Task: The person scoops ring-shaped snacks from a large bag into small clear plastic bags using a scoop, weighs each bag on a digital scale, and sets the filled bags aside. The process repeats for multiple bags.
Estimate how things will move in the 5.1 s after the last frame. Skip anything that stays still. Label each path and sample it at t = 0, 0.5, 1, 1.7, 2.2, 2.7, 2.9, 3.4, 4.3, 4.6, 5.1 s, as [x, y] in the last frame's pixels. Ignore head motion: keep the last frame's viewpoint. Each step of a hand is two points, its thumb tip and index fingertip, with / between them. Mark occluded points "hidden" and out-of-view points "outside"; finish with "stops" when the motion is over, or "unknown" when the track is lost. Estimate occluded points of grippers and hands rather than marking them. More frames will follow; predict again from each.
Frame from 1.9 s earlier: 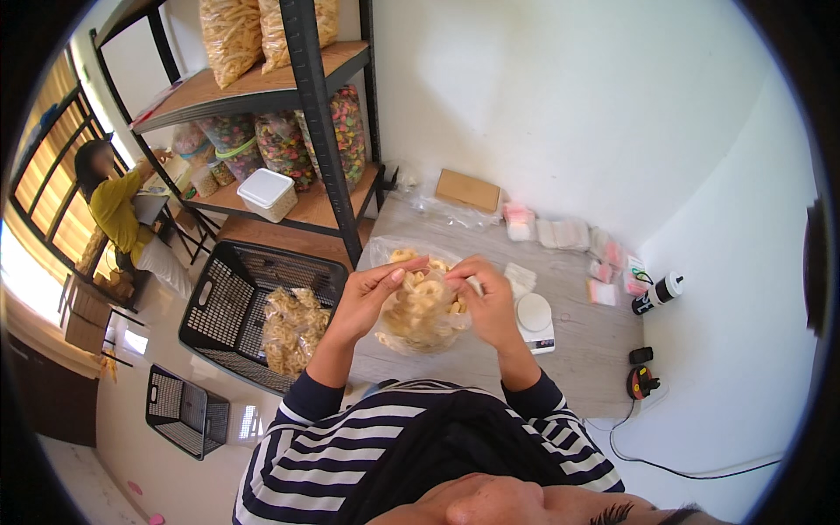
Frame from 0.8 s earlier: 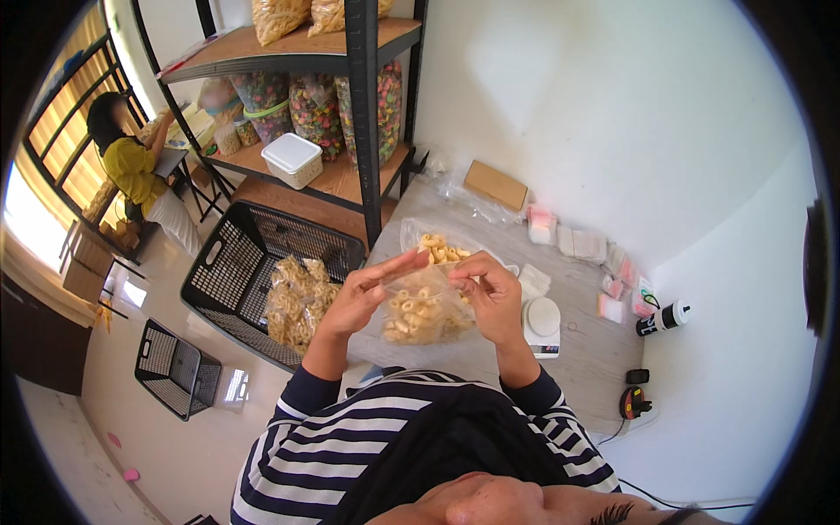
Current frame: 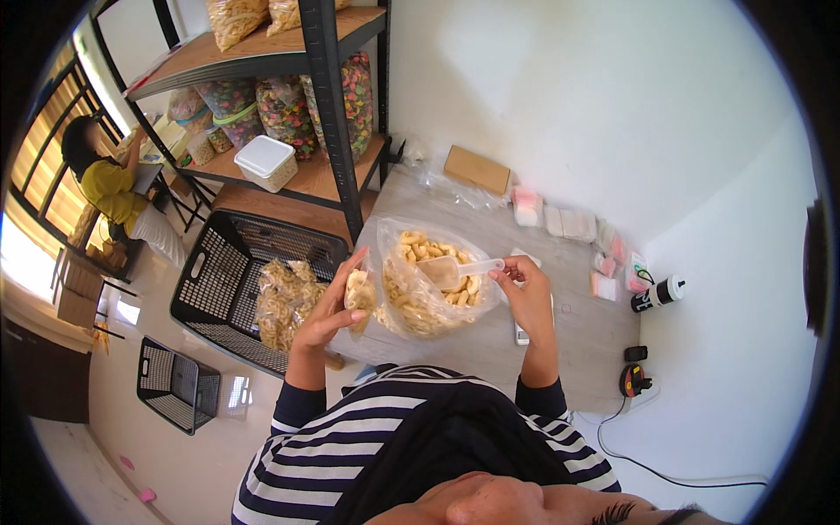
small clear bag of ring snacks: [360, 297] [379, 310] [382, 311] [376, 302] [382, 295] [374, 295] [369, 306] [389, 334] [425, 327] [427, 318] [421, 312]
translucent plastic scoop: [446, 272] [452, 258] [449, 269] [465, 255] [406, 277] [443, 264] [440, 271] stops
left hand: [364, 321]/[363, 254] [397, 335]/[381, 279] [401, 335]/[385, 279] [392, 327]/[372, 270] [400, 318]/[371, 261] [393, 323]/[369, 257] [354, 319]/[368, 259] [378, 313]/[406, 300] [428, 342]/[432, 315] [429, 333]/[434, 309] [425, 325]/[428, 284]
right hand: [492, 273]/[500, 264] [483, 273]/[490, 266] [486, 263]/[489, 264] [523, 244]/[520, 248] [463, 280]/[472, 273] [470, 287]/[471, 278] [468, 305]/[462, 289] [405, 331]/[402, 310] [448, 312]/[441, 301] [450, 301]/[446, 292] [449, 292]/[445, 278]

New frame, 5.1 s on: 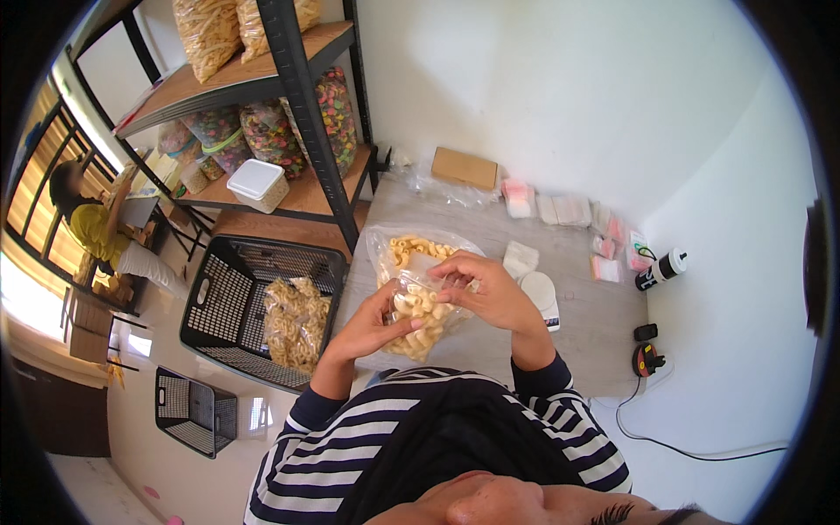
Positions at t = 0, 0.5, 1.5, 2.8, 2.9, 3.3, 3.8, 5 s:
small clear bag of ring snacks: [419, 312] [532, 257] [537, 306] [537, 306] [537, 306] [544, 287] [491, 214] [418, 274]
left hand: [422, 324]/[422, 284] [364, 275]/[368, 253] [307, 246]/[310, 236] [318, 256]/[320, 248] [317, 256]/[319, 248] [328, 252]/[331, 243] [448, 257]/[434, 191] [412, 305]/[415, 236]
right hand: [441, 289]/[436, 276] [562, 247]/[560, 249] [585, 330]/[580, 331] [565, 323]/[559, 326] [563, 322]/[557, 326] [566, 294]/[566, 297] [539, 222]/[540, 218] [438, 258]/[439, 252]

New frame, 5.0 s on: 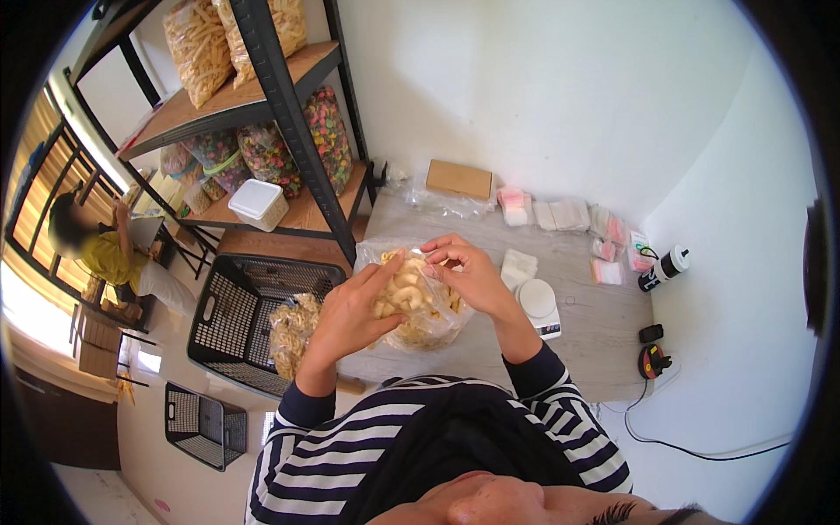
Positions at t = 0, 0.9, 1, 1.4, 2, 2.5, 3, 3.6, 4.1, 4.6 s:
small clear bag of ring snacks: [409, 289] [406, 298] [402, 299] [403, 296] [535, 251] [537, 300] [541, 304] [541, 304] [547, 283] [494, 278]
left hand: [402, 318]/[401, 252] [405, 329]/[394, 255] [404, 328]/[389, 254] [413, 331]/[391, 251] [350, 276]/[329, 235] [319, 259]/[306, 233] [315, 248]/[305, 227] [312, 251]/[302, 229] [334, 261]/[326, 237] [441, 280]/[442, 243]
right hand: [426, 272]/[428, 266] [428, 291]/[425, 276] [435, 278]/[434, 262] [423, 286]/[425, 269] [569, 251]/[567, 253] [560, 306]/[559, 311] [595, 333]/[589, 337] [585, 328]/[578, 331] [556, 279]/[560, 278] [518, 261]/[523, 256]

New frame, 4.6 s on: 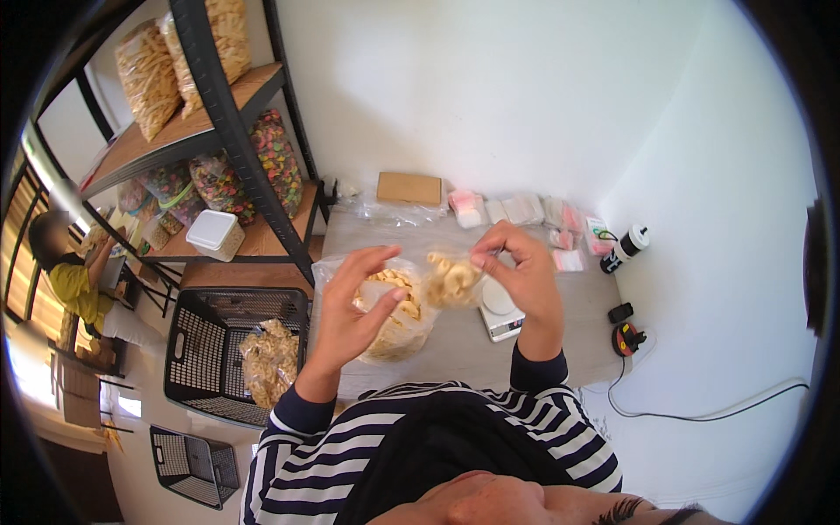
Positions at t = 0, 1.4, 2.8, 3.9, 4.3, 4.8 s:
small clear bag of ring snacks: [453, 281] [424, 287] [437, 365] [340, 402] [325, 417] [253, 372]
left hand: [399, 288]/[395, 252] [396, 279]/[396, 271] [432, 354]/[433, 350] [331, 425]/[324, 403] [307, 437]/[305, 424] [256, 395]/[241, 392]
right hand: [473, 261]/[478, 256] [448, 267]/[452, 263] [453, 350]/[459, 346] [336, 374]/[338, 372] [324, 397]/[327, 390] [357, 411]/[359, 400]

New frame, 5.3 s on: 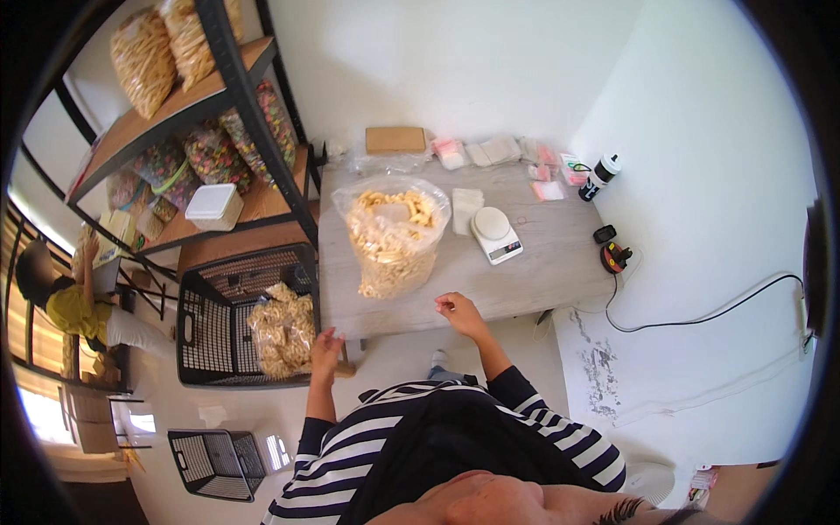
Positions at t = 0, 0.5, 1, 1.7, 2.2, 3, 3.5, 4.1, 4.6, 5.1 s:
small clear zip bag: hidden hidden hidden [468, 237] [476, 268] [482, 271] [482, 273] [486, 276] [492, 283] [476, 285]
left hand: [342, 336]/[334, 329] [389, 314]/[380, 309] [413, 312]/[403, 306] [446, 259]/[453, 264] [469, 252]/[474, 257] [480, 275]/[482, 273] [482, 279]/[483, 274] [496, 294]/[496, 267] [499, 305]/[510, 274] [488, 314]/[495, 272]
right hand: [435, 308]/[437, 302] [464, 246]/[462, 238] [459, 233]/[459, 232] [467, 239]/[466, 236] [485, 297]/[483, 290] [490, 274]/[492, 265] [494, 275]/[495, 266] [502, 281]/[501, 274] [510, 282]/[511, 279] [494, 290]/[486, 284]

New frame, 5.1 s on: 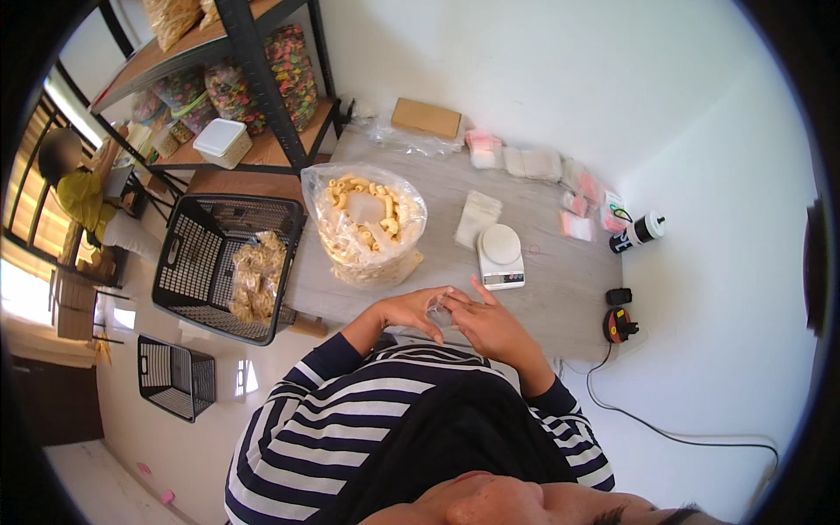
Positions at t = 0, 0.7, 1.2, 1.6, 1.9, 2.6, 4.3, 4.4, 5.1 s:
translucent plastic scoop: [366, 210] [366, 210] [375, 194] [375, 183] [379, 189] [393, 200] [358, 204] [351, 204] [385, 184]
small clear zip bag: [440, 312] [336, 289] [326, 263] [328, 249] [336, 242] [334, 236] [336, 235] [336, 234] [341, 242]
left hand: [441, 348]/[469, 303] [368, 310]/[345, 263] [350, 285]/[331, 240] [354, 270]/[327, 222] [356, 261]/[339, 215] [354, 252]/[338, 206] [362, 257]/[332, 205] [363, 257]/[333, 205] [368, 262]/[332, 215]
right hand: [456, 326]/[450, 316] [386, 256]/[388, 233] [403, 213]/[409, 206] [403, 205]/[409, 193] [408, 209]/[413, 202] [434, 207]/[430, 203] [415, 166]/[407, 163] [405, 167]/[398, 162] [420, 209]/[414, 194]

